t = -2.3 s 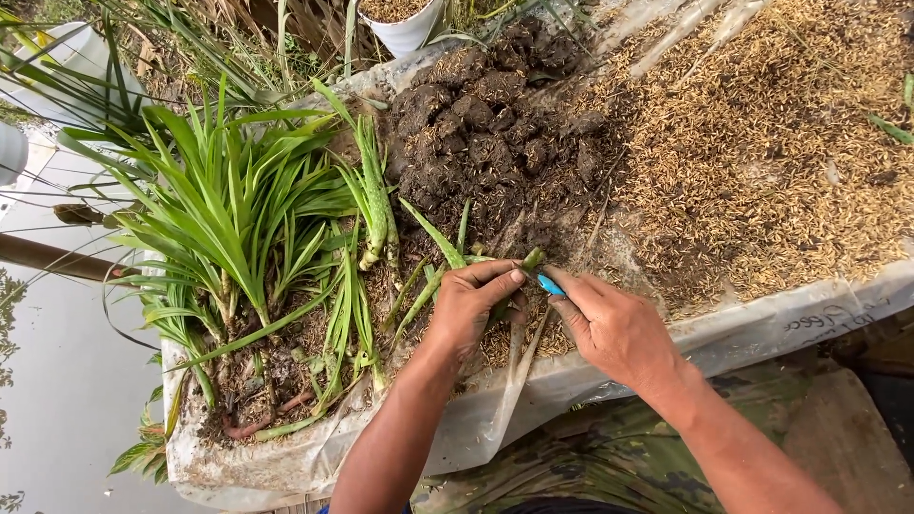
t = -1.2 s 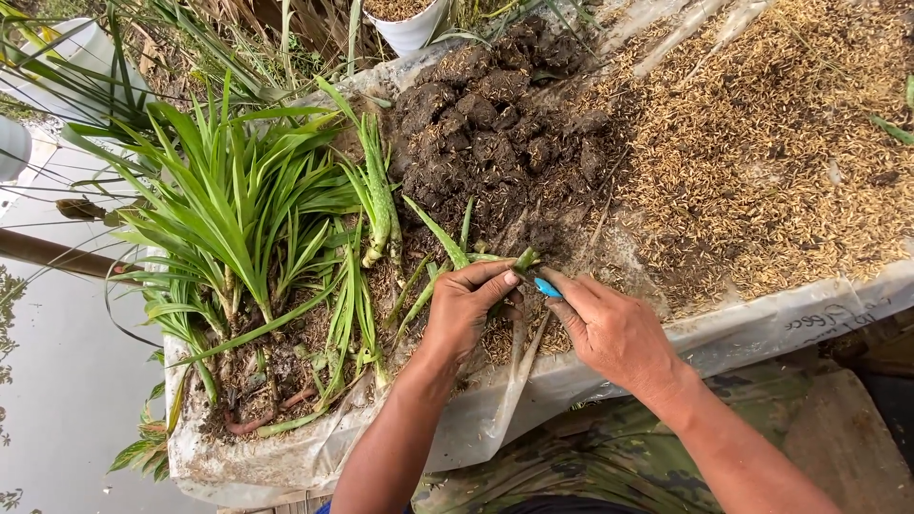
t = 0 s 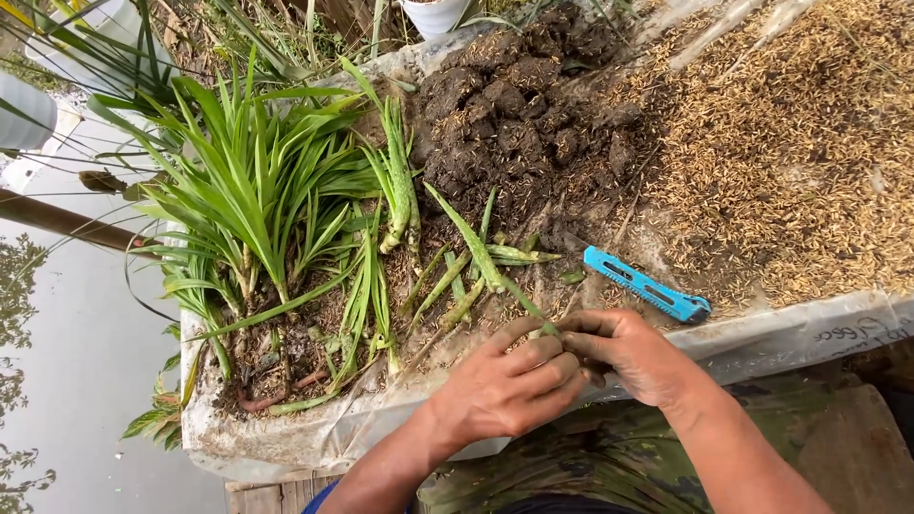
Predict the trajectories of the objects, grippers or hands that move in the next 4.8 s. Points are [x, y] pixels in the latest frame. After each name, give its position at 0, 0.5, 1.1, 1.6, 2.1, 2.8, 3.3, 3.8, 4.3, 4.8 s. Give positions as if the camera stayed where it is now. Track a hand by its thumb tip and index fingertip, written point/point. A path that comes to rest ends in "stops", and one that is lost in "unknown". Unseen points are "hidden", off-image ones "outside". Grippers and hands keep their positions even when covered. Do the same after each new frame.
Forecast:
long broad aloe leaf: [468, 237] [464, 227] [463, 211] [466, 234] [476, 213] [462, 239] [382, 160] [380, 171] [439, 194] [440, 197]
straight green aloe leaf: [528, 306] [580, 254] [554, 239] [537, 224] [542, 222] [533, 214] [447, 145] [445, 155] [504, 192] [503, 193]
small slender aloe leaf: [487, 217] [487, 217] [487, 217] [487, 217] [487, 217] [487, 217] [487, 217] [457, 234] [467, 219] [479, 204]
left hand: [578, 384]/[583, 376] [495, 253]/[473, 243] [483, 250]/[460, 223] [496, 255]/[490, 240] [509, 260]/[497, 244] [520, 277]/[508, 255] [437, 202]/[432, 184] [435, 216]/[425, 198] [477, 238]/[472, 220] [482, 240]/[475, 227]
right hand: [565, 339]/[553, 335] [576, 287]/[571, 281] [553, 274]/[544, 266] [525, 273]/[525, 261] [524, 271]/[528, 261] [535, 271]/[533, 258] [490, 255]/[502, 252] [465, 258]/[477, 249] [500, 222]/[507, 213] [494, 227]/[496, 219]

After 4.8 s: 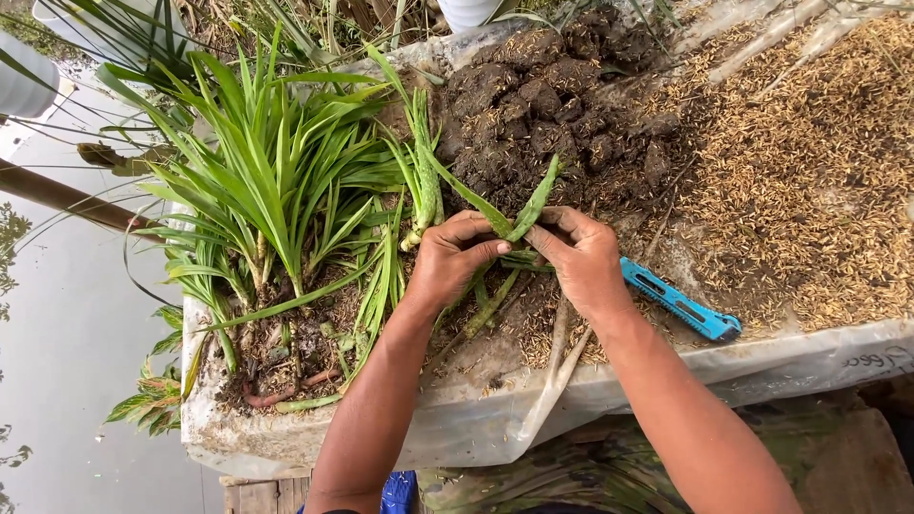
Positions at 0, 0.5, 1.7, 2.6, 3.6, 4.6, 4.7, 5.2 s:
long broad aloe leaf: [471, 197] [486, 189] [469, 198] [407, 171] [383, 173] [347, 168] stops
straight green aloe leaf: [538, 197] [551, 207] [530, 189] [472, 156] [451, 148] [416, 140] [408, 137] [408, 138]
small slender aloe leaf: [517, 208] [534, 191] [505, 186] [445, 159] [418, 156] [381, 146] stops
pale aloe leaf with dry tip: hidden hidden hidden hidden hidden [491, 234] [505, 223] [532, 180]
left hand: [513, 245]/[506, 231] [515, 248]/[508, 229] [509, 238]/[500, 229] [464, 213]/[454, 204] [448, 203]/[438, 190] [422, 194]/[409, 181] stops
right hand: [527, 232]/[529, 224] [526, 225]/[523, 217] [519, 234]/[520, 215] [582, 257]/[577, 248] [479, 305]/[480, 291] [522, 275]/[512, 268] [537, 275]/[528, 263] [475, 290]/[454, 273]

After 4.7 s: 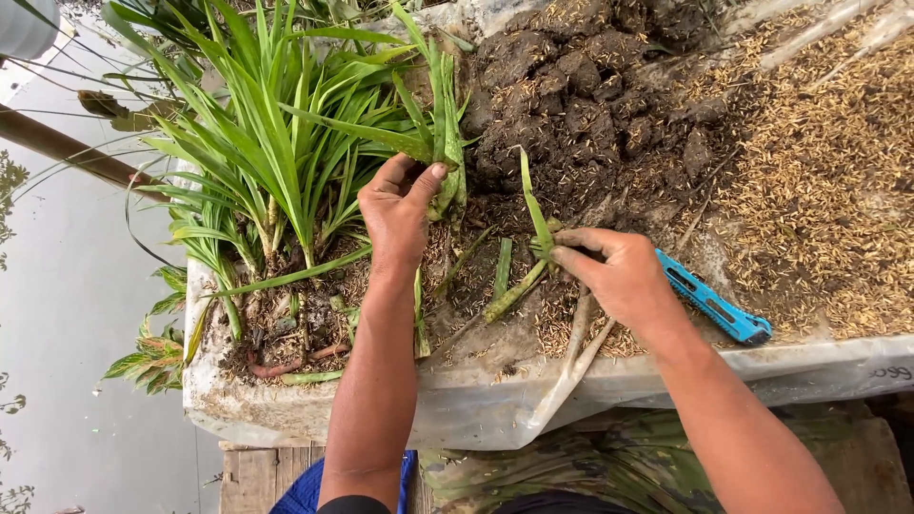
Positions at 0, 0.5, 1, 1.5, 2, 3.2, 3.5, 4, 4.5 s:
long broad aloe leaf: [366, 133] [363, 133] [375, 133] [314, 135] [369, 134] [394, 146] [397, 145] [399, 148] [442, 157]
straight green aloe leaf: [438, 104] [437, 105] [446, 106] [383, 94] [444, 107] [472, 115] [474, 114] [477, 120] [518, 138]
small slender aloe leaf: [410, 107] [411, 108] [420, 110] [352, 100] [418, 110] [444, 124] [446, 122] [449, 126] [491, 142]
pale aloe leaf with dry tip: [534, 204] [569, 160] [569, 160] [569, 160] [569, 160] [569, 160] [569, 160] [562, 151] [627, 134]
thin dark green aloe leaf: hidden hidden [507, 242] [602, 191] [506, 231] stops
thick blunt aloe leaf piece: [574, 248] [574, 248] [574, 248] [574, 248] [560, 251] [564, 211] stops
left hand: [444, 167]/[430, 150] [440, 166]/[428, 151] [449, 169]/[435, 150] [405, 157]/[388, 141] [450, 167]/[436, 148] [467, 180]/[458, 171] [470, 179]/[457, 160] [469, 181]/[457, 161] [501, 204]/[492, 185]
right hand: [564, 261]/[555, 248] [497, 273]/[477, 253] [523, 277]/[502, 267] [598, 236]/[621, 206] [579, 276]/[577, 247] [645, 230]/[648, 199] [612, 215]/[616, 203] [595, 211]/[595, 205] [584, 208]/[585, 186]

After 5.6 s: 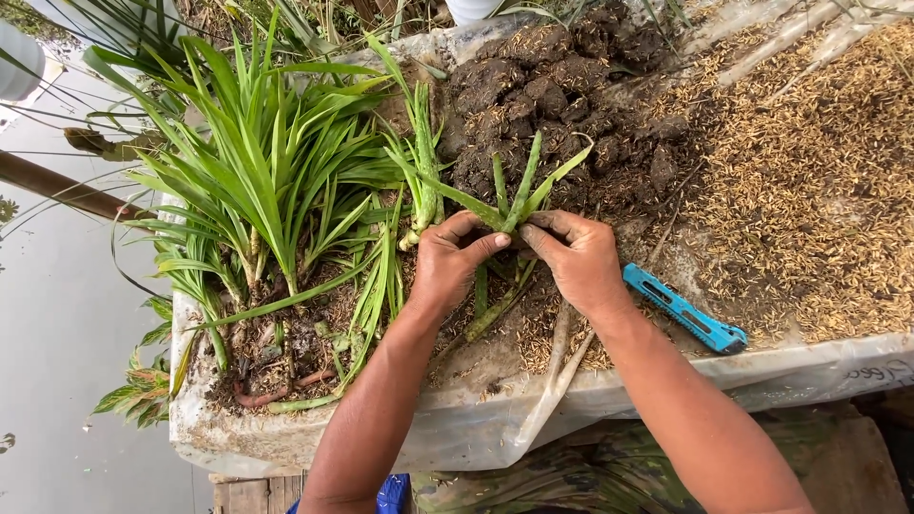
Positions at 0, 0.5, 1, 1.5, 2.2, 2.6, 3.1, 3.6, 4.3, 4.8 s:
long broad aloe leaf: [456, 196] [449, 198] [448, 205] [450, 215] [444, 223] [449, 208] [445, 201] [354, 189] [370, 188] [422, 198]
straight green aloe leaf: [527, 178] [524, 181] [522, 180] [527, 185] [529, 194] [528, 188] [523, 181] [423, 137] [439, 144] [495, 166]
small slender aloe leaf: [500, 184] [499, 189] [497, 190] [500, 197] [500, 205] [502, 193] [496, 188] [396, 155] [413, 157] [470, 175]
pale aloe leaf with dry tip: [558, 174] [556, 178] [552, 175] [553, 170] [550, 162] [550, 163] [550, 151] [420, 96] [441, 97] [512, 127]
thick blunt aloe leaf piece: [534, 229] [534, 229] [534, 229] [534, 229] [534, 229] [534, 229] [534, 229] [534, 229] [510, 236] [536, 204]
yellowish curved aloe leaf: [497, 310] [497, 310] [497, 310] [497, 310] [497, 310] [497, 310] [497, 310] [502, 313] [507, 317] [522, 319]
left hand: [518, 238]/[499, 238] [515, 236]/[502, 226] [518, 237]/[505, 220] [518, 237]/[512, 223] [518, 242]/[511, 219] [518, 236]/[515, 220] [506, 234]/[505, 215] [434, 200]/[427, 186] [449, 206]/[441, 188] [487, 230]/[480, 213]
right hand: [523, 228]/[522, 219] [512, 238]/[515, 217] [515, 232]/[516, 217] [521, 230]/[519, 222] [521, 226]/[519, 222] [520, 230]/[518, 218] [523, 234]/[520, 211] [474, 311]/[495, 292] [515, 245]/[525, 209] [539, 210]/[536, 199]

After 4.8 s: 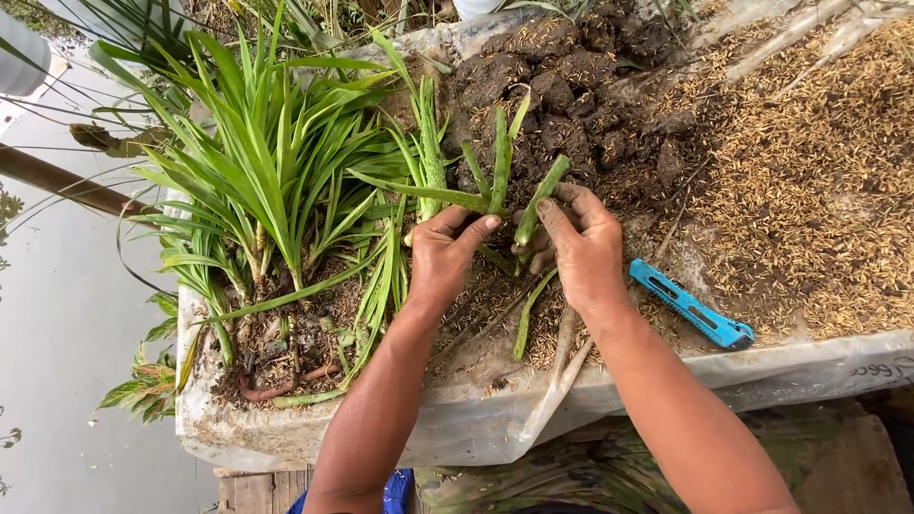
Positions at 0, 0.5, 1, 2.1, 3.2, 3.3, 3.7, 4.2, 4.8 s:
straight green aloe leaf: [500, 161] [501, 159] [503, 159] [507, 161] [511, 165] [516, 166] [513, 166] [506, 161] [525, 171]
small slender aloe leaf: [476, 170] [477, 168] [478, 168] [484, 166] [488, 170] [491, 172] [487, 171] [479, 167] [494, 177]
pale aloe leaf with dry tip: [517, 121] [517, 118] [520, 117] [527, 119] [530, 122] [536, 124] [532, 121] [520, 118] [538, 130]
thick blunt aloe leaf piece: [541, 198] [558, 187] [556, 194] [568, 196] [542, 191] [526, 190] [543, 200] [534, 208] [536, 201]
left hand: [492, 225]/[485, 208] [494, 222]/[488, 212] [498, 221]/[492, 218] [504, 216]/[495, 203] [507, 225]/[499, 212] [510, 228]/[501, 212] [513, 227]/[501, 219] [504, 224]/[491, 222] [508, 231]/[499, 226]
right hand: [544, 204]/[541, 194] [533, 214]/[546, 187] [523, 219]/[529, 201] [534, 226]/[530, 207] [529, 221]/[535, 208] [521, 227]/[527, 210] [521, 226]/[528, 222] [519, 230]/[524, 226] [519, 227]/[528, 218]

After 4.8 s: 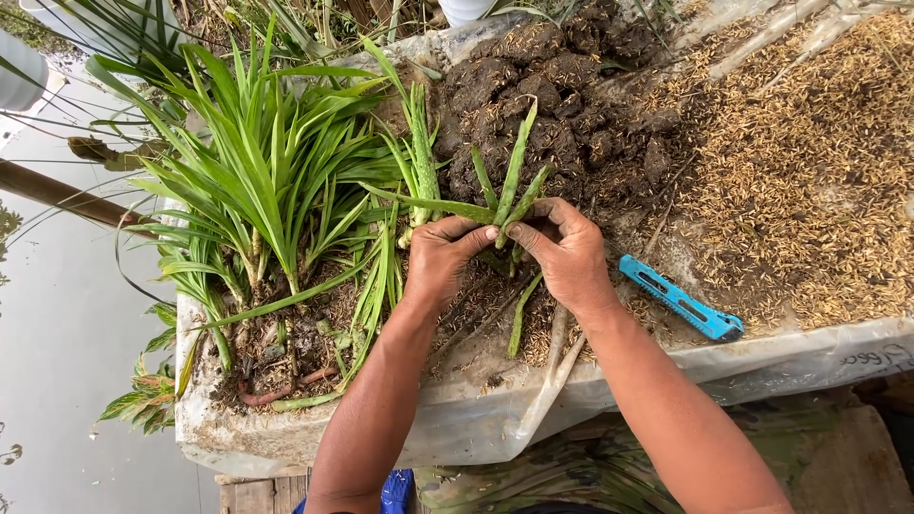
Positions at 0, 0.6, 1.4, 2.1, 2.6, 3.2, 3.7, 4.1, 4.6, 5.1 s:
long broad aloe leaf: [433, 204] [441, 211] [432, 193] [438, 201] [439, 201] [440, 216] [443, 208] [442, 221] [448, 228] [442, 220]
straight green aloe leaf: [514, 171] [499, 181] [487, 170] [515, 171] [518, 179] [528, 184] [524, 185] [527, 195] [528, 198] [534, 191]
small slender aloe leaf: [484, 178] hidden hidden [489, 178] [488, 177] [495, 190] [491, 190] [496, 199] [497, 204] [496, 197]
pale aloe leaf with dry tip: [526, 131] [530, 158] [516, 148] [533, 134] [543, 154] [554, 153] [554, 156] [550, 159] [549, 162] [539, 156]
left hand: [499, 231]/[490, 226] [515, 233]/[506, 228] [495, 225]/[487, 219] [500, 224]/[495, 215] [509, 232]/[501, 225] [512, 228]/[503, 218] [509, 234]/[497, 211] [509, 236]/[499, 219] [508, 236]/[499, 218] [514, 242]/[504, 224]
right hand: [509, 226]/[518, 218] [510, 224]/[521, 215] [507, 215]/[523, 204] [509, 214]/[508, 198] [511, 212]/[513, 203] [516, 214]/[520, 205] [515, 213]/[518, 207] [516, 213]/[519, 211] stops

